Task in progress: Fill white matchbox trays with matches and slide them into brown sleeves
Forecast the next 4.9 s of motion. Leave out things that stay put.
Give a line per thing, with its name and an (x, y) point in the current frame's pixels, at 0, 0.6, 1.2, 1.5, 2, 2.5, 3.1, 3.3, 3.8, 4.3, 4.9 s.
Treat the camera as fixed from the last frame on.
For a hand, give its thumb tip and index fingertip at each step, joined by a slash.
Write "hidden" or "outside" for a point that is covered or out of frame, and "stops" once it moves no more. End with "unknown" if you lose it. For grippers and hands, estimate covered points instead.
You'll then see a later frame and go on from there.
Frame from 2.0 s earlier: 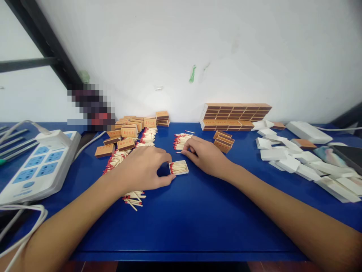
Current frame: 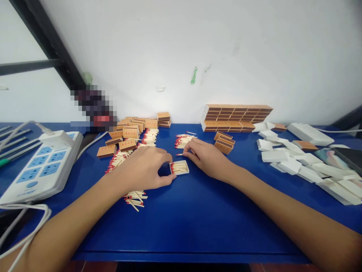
red-tipped match: (180, 154) (177, 167) hidden hidden hidden hidden hidden hidden hidden hidden hidden
red-tipped match: hidden hidden hidden hidden hidden hidden (180, 149) (179, 152) (179, 153) (178, 165) hidden
right hand: (185, 152)/(186, 154) (184, 168)/(184, 171) (186, 168)/(185, 170) (183, 168)/(185, 172) (181, 170)/(179, 172) (182, 172)/(171, 173) (186, 151)/(186, 152) (186, 151)/(188, 153) (185, 153)/(186, 155) (183, 164)/(186, 168) (187, 151)/(188, 153)

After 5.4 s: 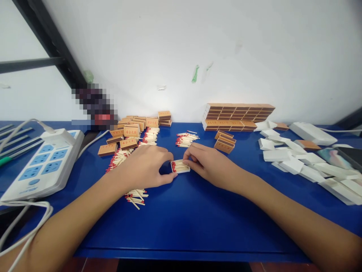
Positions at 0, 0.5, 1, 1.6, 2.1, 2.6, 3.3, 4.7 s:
white tray filled with matches: (180, 167) (180, 166) (180, 165) (180, 157) (180, 155) (177, 159) hidden hidden
brown matchbox sleeve: (224, 147) (221, 148) (219, 148) (199, 158) (197, 153) (188, 159) (255, 113) hidden
left hand: (174, 172)/(169, 168) (174, 172)/(169, 167) (173, 172)/(167, 168) (173, 165)/(169, 158) (174, 162)/(172, 155) (182, 171)/(179, 157) (177, 160)/(175, 155) (175, 161)/(172, 159)
right hand: (186, 161)/(187, 164) (191, 151)/(193, 154) (216, 146)/(226, 147) (198, 166)/(199, 158) (194, 161)/(193, 151) (186, 171)/(183, 157) (249, 115)/(254, 113) (233, 117)/(237, 122)

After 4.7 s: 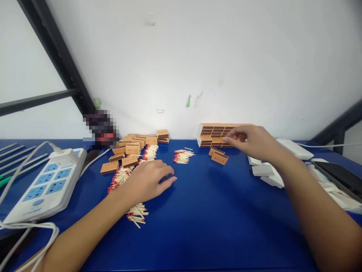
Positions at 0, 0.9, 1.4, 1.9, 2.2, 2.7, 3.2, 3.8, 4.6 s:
white matchbox tray: hidden (233, 141) (184, 195) (183, 191) (182, 191) (179, 188) stops
white matchbox tray: hidden hidden hidden (251, 141) (217, 160) (203, 190) stops
left hand: (174, 178)/(172, 176) (177, 179)/(175, 172) (182, 206)/(182, 184) (183, 202)/(182, 187) (181, 199)/(175, 189) (180, 195)/(174, 186) stops
right hand: (223, 137)/(227, 141) (235, 147)/(240, 150) (242, 137)/(244, 139) (260, 142)/(259, 145) (230, 163)/(230, 165) (265, 134)/(272, 136) (251, 142)/(259, 146) unknown

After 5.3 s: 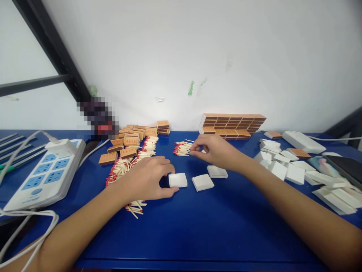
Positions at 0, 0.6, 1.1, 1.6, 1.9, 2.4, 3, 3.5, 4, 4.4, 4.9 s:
white matchbox tray: (178, 181) (179, 181) (180, 179) (180, 179) (180, 177) (181, 178) (180, 177) (181, 177) (180, 175) stops
red-tipped match: hidden (184, 163) (183, 164) (182, 165) (183, 165) (181, 181) hidden hidden hidden hidden hidden
red-tipped match: hidden hidden hidden hidden hidden (186, 159) (180, 177) hidden hidden hidden hidden
red-tipped match: hidden hidden hidden hidden hidden hidden hidden (187, 159) (182, 159) (179, 175) hidden
left hand: (177, 188)/(171, 178) (177, 190)/(170, 178) (178, 188)/(172, 178) (177, 189)/(171, 177) (176, 187)/(170, 177) (177, 185)/(173, 175) (176, 184)/(172, 174) (177, 185)/(172, 175) (175, 183)/(170, 174) stops
right hand: (194, 152)/(194, 154) (194, 161)/(198, 163) (188, 163)/(190, 166) (186, 163)/(188, 164) (187, 164)/(190, 167) (192, 159)/(196, 161) (187, 172)/(191, 175) (192, 157)/(195, 160) (188, 156)/(191, 159) (184, 161)/(185, 164) (190, 157)/(194, 160)

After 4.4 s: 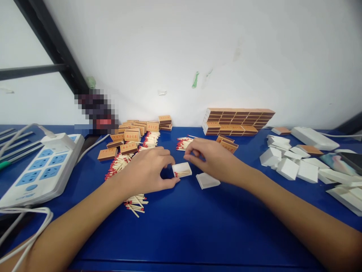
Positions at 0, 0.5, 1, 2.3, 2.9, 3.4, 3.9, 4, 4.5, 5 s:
red-tipped match: hidden (188, 154) (193, 159) (184, 170) hidden hidden hidden hidden hidden hidden
red-tipped match: hidden hidden hidden hidden hidden (189, 160) (188, 160) (189, 160) (183, 174) hidden
right hand: (187, 157)/(189, 160) (194, 153)/(197, 157) (202, 158)/(207, 162) (191, 167)/(192, 171) (190, 160)/(193, 157) (195, 159)/(197, 161) (194, 157)/(195, 159) (195, 158)/(196, 161) (191, 159)/(194, 162) (197, 156)/(201, 158)

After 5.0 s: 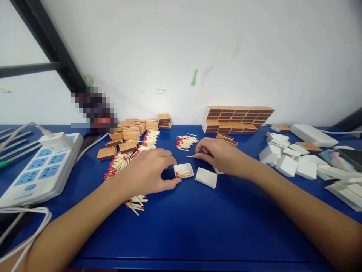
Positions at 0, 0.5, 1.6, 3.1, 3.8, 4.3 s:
right hand: (196, 154)/(200, 156) (199, 151)/(201, 155) (187, 150)/(188, 153) (191, 148)/(192, 151) (186, 148)/(186, 150) (189, 147)/(190, 148)

